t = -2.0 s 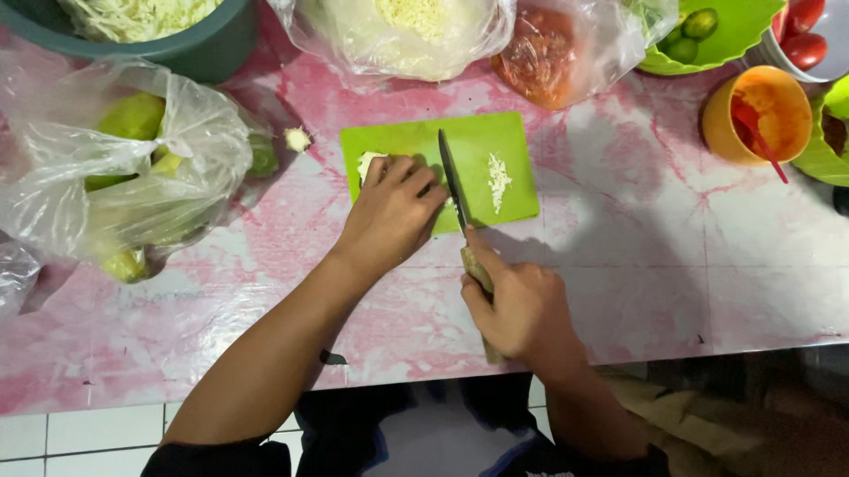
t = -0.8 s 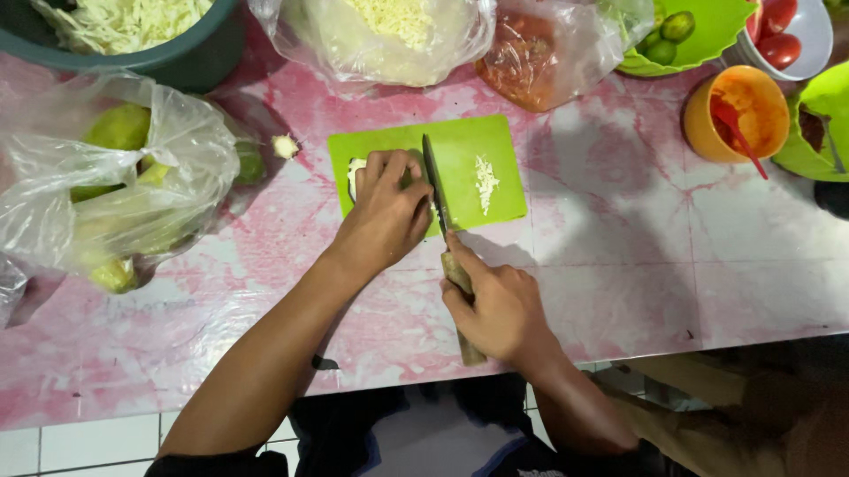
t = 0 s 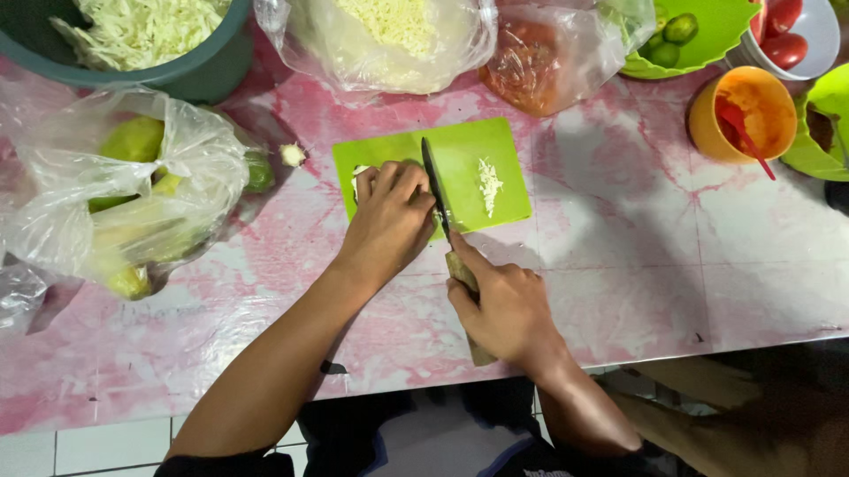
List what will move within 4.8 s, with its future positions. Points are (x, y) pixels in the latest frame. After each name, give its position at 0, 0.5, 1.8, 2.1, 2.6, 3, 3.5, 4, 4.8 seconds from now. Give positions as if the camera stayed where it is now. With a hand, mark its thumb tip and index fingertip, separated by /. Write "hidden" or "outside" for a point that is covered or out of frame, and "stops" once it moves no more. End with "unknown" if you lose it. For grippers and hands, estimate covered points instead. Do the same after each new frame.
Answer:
knife with wooden handle: (451, 249) (449, 246) (447, 244) (495, 233) (487, 233) (487, 241) (501, 244) (495, 238) (493, 242)
small pale cabbage piece: (361, 176) (362, 172) hidden (378, 180) (375, 190) (381, 190) (385, 187) (388, 173) (369, 187)
left hand: (428, 221)/(426, 212) (430, 218)/(426, 210) (413, 243)/(407, 220) (407, 247)/(411, 221) (400, 255)/(395, 172) (397, 256)/(404, 173) (479, 258)/(510, 210) (456, 206)/(450, 200) (379, 214)/(373, 162)
right hand: (454, 286)/(454, 230) (451, 282)/(453, 227) (453, 286)/(452, 234) (494, 267)/(497, 218) (492, 271)/(495, 221) (488, 280)/(496, 231) (496, 281)/(506, 236) (490, 280)/(503, 232) (488, 280)/(499, 234)

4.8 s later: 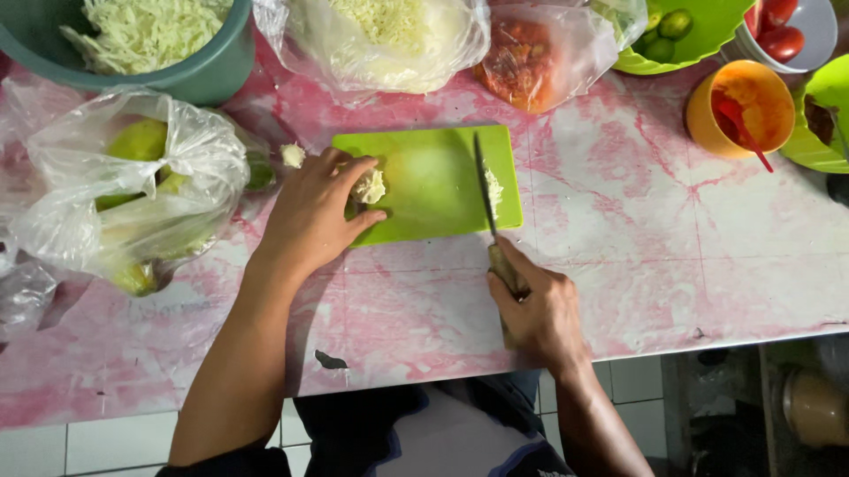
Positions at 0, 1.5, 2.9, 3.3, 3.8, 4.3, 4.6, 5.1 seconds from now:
knife with wooden handle: (495, 241) (475, 244) stops
small pale cabbage piece: (370, 187) (439, 194) (435, 215) (432, 215) (428, 216) (424, 226) stops
left hand: (381, 214)/(374, 162) (418, 219)/(423, 178) (420, 227)/(425, 212) (424, 224)/(415, 212) (407, 208)/(410, 191) (409, 222)/(413, 216) (411, 210)/(420, 212) (413, 217)/(413, 223)
right hand: (490, 279)/(501, 233) (454, 212)/(442, 188) (446, 214)/(433, 197) (440, 223)/(431, 196) (442, 222)/(432, 199) (434, 237)/(427, 222) (429, 237)/(434, 211) (426, 240)/(432, 212)

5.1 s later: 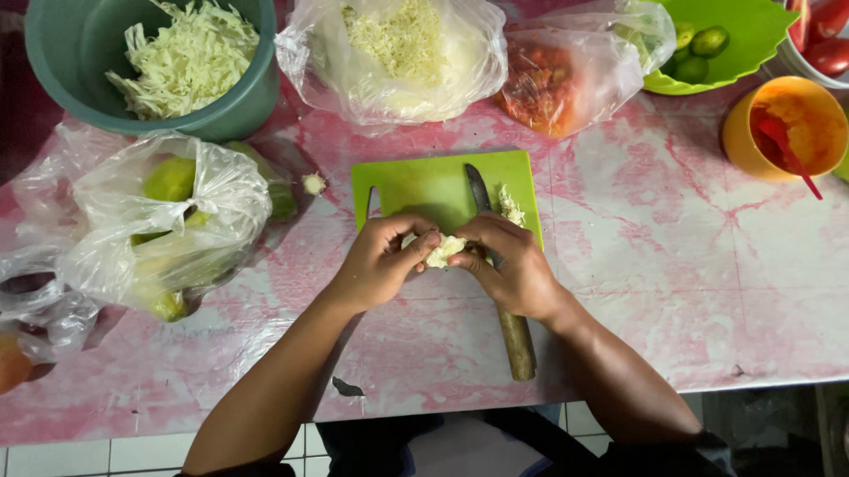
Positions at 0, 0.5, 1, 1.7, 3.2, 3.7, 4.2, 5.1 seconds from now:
knife with wooden handle: (500, 272) (500, 272) (500, 272) (500, 272) (470, 275) (471, 281) (466, 279) (463, 278)
small pale cabbage piece: (444, 249) (438, 251) (438, 247) (392, 237) hidden hidden hidden hidden
left hand: (439, 241)/(440, 246) (440, 237)/(441, 244) (417, 219)/(424, 225) (365, 176)/(369, 163) (445, 242)/(448, 231) (440, 243)/(448, 231) (443, 238)/(448, 226) (446, 237)/(447, 233)
right hand: (452, 264)/(459, 236) (464, 263)/(457, 249) (454, 255)/(452, 241) (414, 251)/(410, 209) (467, 299)/(469, 243) (465, 303)/(469, 252) stops

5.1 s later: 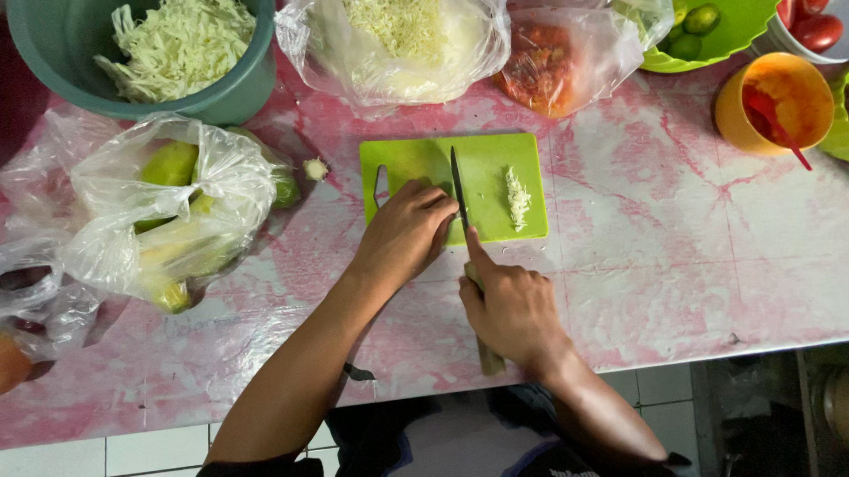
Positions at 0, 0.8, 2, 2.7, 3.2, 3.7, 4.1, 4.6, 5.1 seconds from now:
knife with wooden handle: (471, 258) (464, 263) (496, 260) (486, 264) (490, 266) (483, 259) (482, 266) (485, 268) (478, 259)
right hand: (468, 286)/(476, 232) (453, 288)/(464, 233) (488, 287)/(496, 232) (481, 285)/(484, 234) (484, 290)/(486, 236) (479, 284)/(483, 230) (474, 287)/(476, 230) (480, 289)/(481, 234) (474, 286)/(477, 233)

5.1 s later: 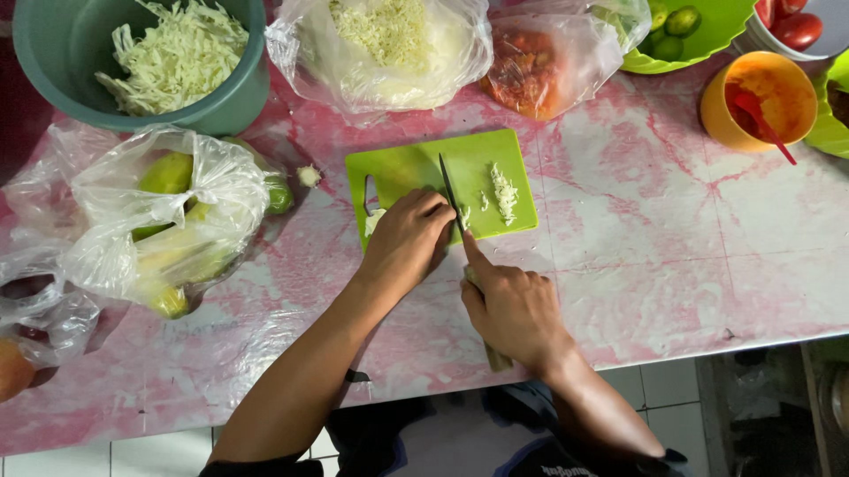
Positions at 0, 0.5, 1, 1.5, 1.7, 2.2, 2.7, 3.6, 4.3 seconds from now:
knife with wooden handle: (470, 261) (470, 259) (469, 269) (471, 269) (466, 261) (489, 255) (472, 261) (470, 268) (464, 269)
right hand: (467, 288)/(469, 236) (467, 287)/(468, 231) (464, 290)/(466, 235) (465, 291)/(469, 236) (463, 287)/(467, 235) (488, 279)/(491, 228) (469, 286)/(474, 235) (466, 291)/(467, 240) (455, 293)/(460, 241)

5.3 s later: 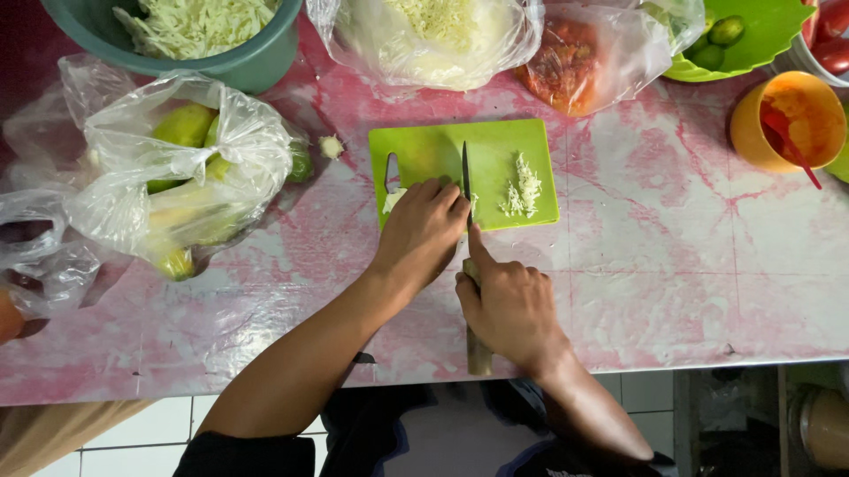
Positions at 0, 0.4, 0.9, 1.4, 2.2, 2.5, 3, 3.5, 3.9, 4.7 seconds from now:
knife with wooden handle: (472, 257) (472, 260) (475, 252) (481, 265) (488, 267) (483, 268) (478, 267) (485, 279) (475, 276) (472, 277)
green plastic cutting board: (463, 176) (463, 176) (463, 176) (468, 187) (476, 201) stops
small pale cabbage piece: hidden hidden hidden (457, 219) (466, 226) (462, 223) (464, 228) (465, 233) (462, 235) (458, 238)
left hand: (446, 226)/(456, 214) (441, 224)/(453, 211) (437, 233)/(453, 215) (451, 223)/(451, 215) (455, 240)/(462, 226) (457, 241)/(463, 229) stops
right hand: (460, 277)/(472, 225) (464, 281)/(473, 226) (469, 277)/(479, 223) (477, 290)/(486, 236) (482, 291)/(487, 241) (478, 294)/(485, 243) (472, 293)/(479, 244) (479, 302)/(485, 250) (470, 293)/(476, 245) (464, 294)/(470, 245)

